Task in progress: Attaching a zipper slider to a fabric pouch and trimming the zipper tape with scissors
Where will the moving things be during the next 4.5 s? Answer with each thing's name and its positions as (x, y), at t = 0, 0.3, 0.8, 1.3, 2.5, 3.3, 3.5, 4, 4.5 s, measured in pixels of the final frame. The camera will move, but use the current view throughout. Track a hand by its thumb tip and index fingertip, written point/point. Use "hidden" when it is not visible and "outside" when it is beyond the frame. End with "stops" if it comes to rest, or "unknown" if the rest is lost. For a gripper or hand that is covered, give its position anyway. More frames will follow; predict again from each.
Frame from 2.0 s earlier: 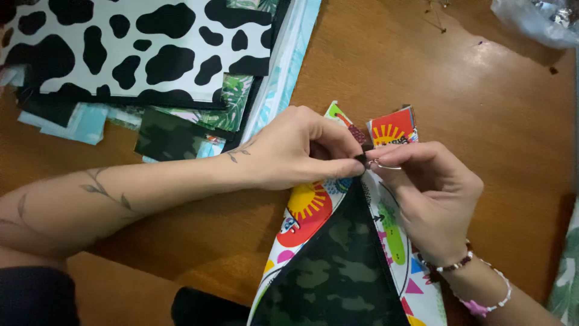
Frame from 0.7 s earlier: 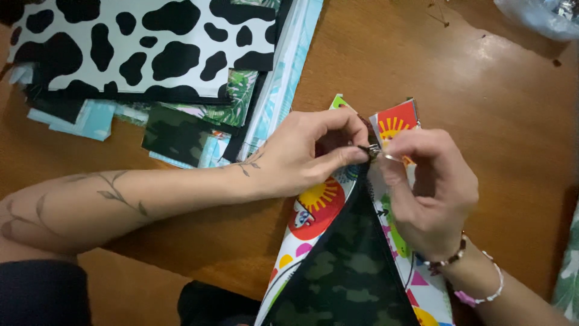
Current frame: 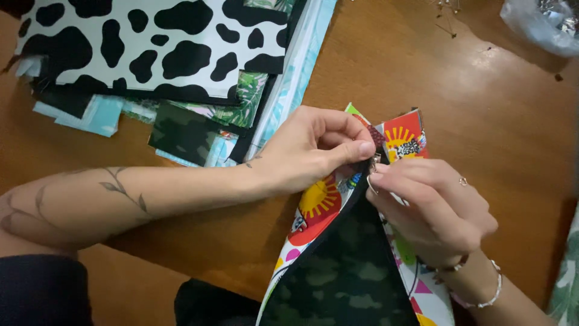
colorful printed fabric pouch: (358, 243) (354, 246) (350, 243) (356, 252) (348, 241) (350, 226) (350, 226) (345, 237) (346, 239)
metal zipper slider with ring pull: (375, 167) (373, 168) (370, 183) (373, 180) hidden hidden hidden (387, 162) (385, 181)
left hand: (374, 147)/(365, 158) (372, 147)/(370, 155) (372, 169)/(377, 164) (374, 170)/(381, 163) (388, 146)/(374, 137) (385, 129)/(377, 129) (384, 132)/(384, 134) (386, 149)/(398, 148) (388, 172)/(398, 162)
right hand: (369, 177)/(380, 178) (368, 188)/(369, 185) (389, 198)/(378, 180) (384, 196)/(383, 179) (388, 184)/(414, 170) (391, 167)/(426, 169) (392, 169)/(404, 140) (401, 185)/(404, 183) (399, 191)/(407, 198)

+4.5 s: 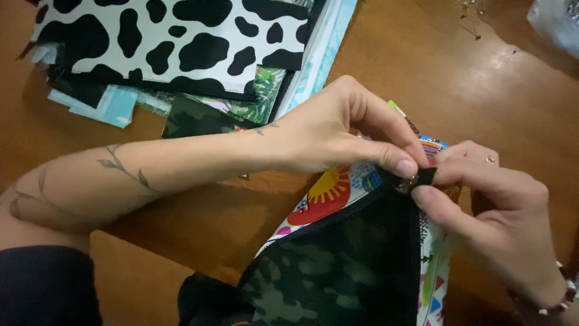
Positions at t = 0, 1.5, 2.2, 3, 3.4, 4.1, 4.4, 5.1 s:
colorful printed fabric pouch: (362, 240) (358, 257) (345, 264) (342, 258) (341, 249) (364, 148) (359, 131) (363, 140)
metal zipper slider with ring pull: (409, 182) (412, 193) (411, 201) (377, 214) (378, 222) (363, 240) (356, 244) (463, 246)
left hand: (413, 173)/(423, 163) (431, 177)/(423, 186) (424, 185)/(421, 205) (416, 160)/(409, 159) (423, 163)/(423, 173) outside/(339, 1) (317, 15)/outside unknown
right hand: (418, 193)/(426, 200) (410, 210)/(394, 204) (386, 200)/(422, 238) (377, 244)/(359, 233) (375, 236)/(359, 236) (372, 267)/(364, 260) (359, 269)/(359, 264) (475, 272)/(449, 234)

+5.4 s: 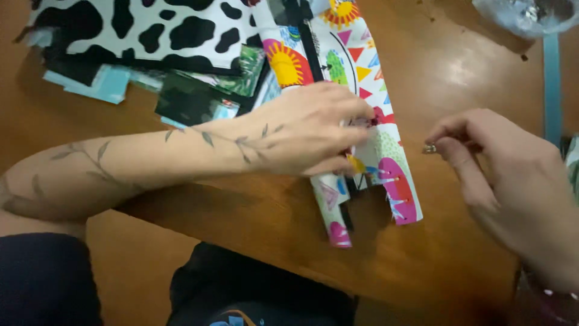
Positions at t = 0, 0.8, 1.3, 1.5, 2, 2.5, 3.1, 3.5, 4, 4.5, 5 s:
colorful printed fabric pouch: (342, 104) (347, 144) (359, 165) stops
metal zipper slider with ring pull: (431, 149) (397, 181) (397, 116) (397, 114) (398, 114) (414, 107) (419, 99) (423, 94) (427, 87) hidden hidden
left hand: (354, 172)/(368, 133) (319, 226)/(381, 179) (310, 252)/(385, 214) (311, 250)/(385, 212) (308, 250)/(385, 211) (308, 250)/(384, 211) (301, 244)/(379, 218) (308, 218)/(373, 213) (355, 209)/(379, 184) (312, 88)/(311, 82) (177, 14)/(176, 16)
right hand: (439, 142)/(430, 141) (406, 178)/(399, 175) (405, 106)/(400, 111) (405, 104)/(400, 109) (405, 105)/(402, 109) (419, 98)/(418, 100) (383, 125)/(375, 125) (389, 132)/(380, 121) (438, 86)/(424, 78) (386, 167)/(369, 167) (375, 176)/(366, 171)

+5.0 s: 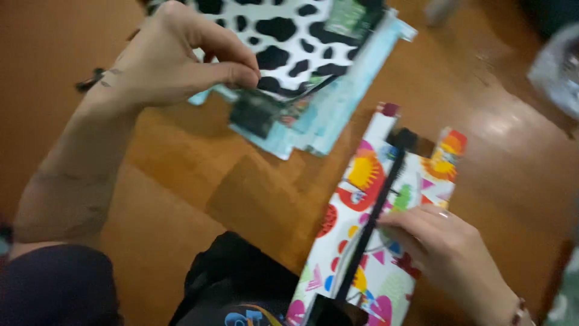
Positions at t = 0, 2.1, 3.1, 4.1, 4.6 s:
silver scissors: hidden hidden (382, 161) (372, 187) (367, 176)
left hand: (260, 77)/(258, 77) (266, 195)/(270, 196) (264, 190)/(268, 192) (282, 189)/(282, 196) (282, 190)/(282, 198)
right hand: (391, 233)/(383, 226) (482, 255)/(476, 251) (378, 186)/(414, 181) (365, 231)/(425, 217) (369, 210)/(415, 207)

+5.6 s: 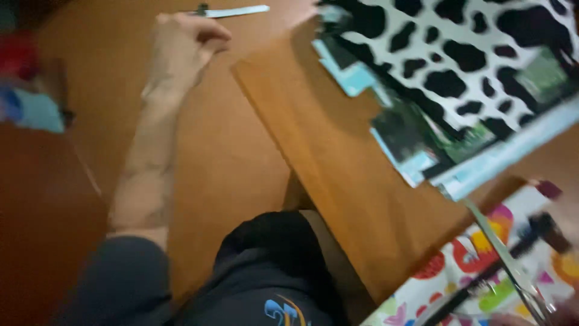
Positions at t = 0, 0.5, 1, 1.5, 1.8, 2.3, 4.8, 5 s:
colorful printed fabric pouch: (489, 272) (489, 272) (489, 272) (489, 272) (487, 314) (480, 309) (479, 299) (479, 299)
left hand: (231, 43)/(231, 37) (221, 23)/(224, 18) (479, 228)/(507, 211) (568, 291)/outside outside outside (229, 21)/(233, 7) (348, 46)/(341, 30)

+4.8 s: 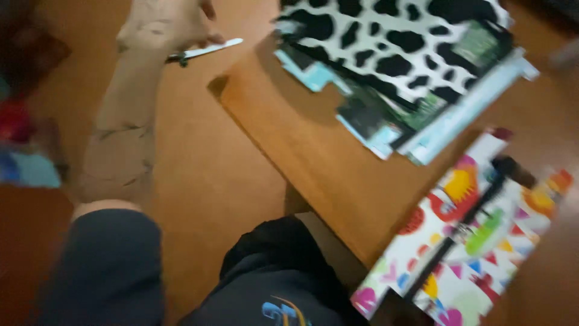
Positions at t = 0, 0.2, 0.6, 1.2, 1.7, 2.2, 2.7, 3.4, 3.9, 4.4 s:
colorful printed fabric pouch: (461, 234) (461, 234) (461, 234) (461, 234) (461, 234) (461, 234) (461, 234) (461, 234) (452, 249) (450, 248)
metal zipper slider with ring pull: (462, 233) (462, 233) (462, 233) (462, 233) (462, 233) (461, 231) (470, 237) (513, 211) (544, 192) (528, 197)
left hand: (193, 40)/(194, 29) (291, 43)/(283, 31) (417, 164)/(433, 149) (442, 256)/(493, 223) (442, 254)/(501, 224) (445, 250)/(500, 191) (439, 257)/(496, 196) (442, 255)/(495, 199) (519, 195)/(519, 162) (517, 194)/(498, 168)

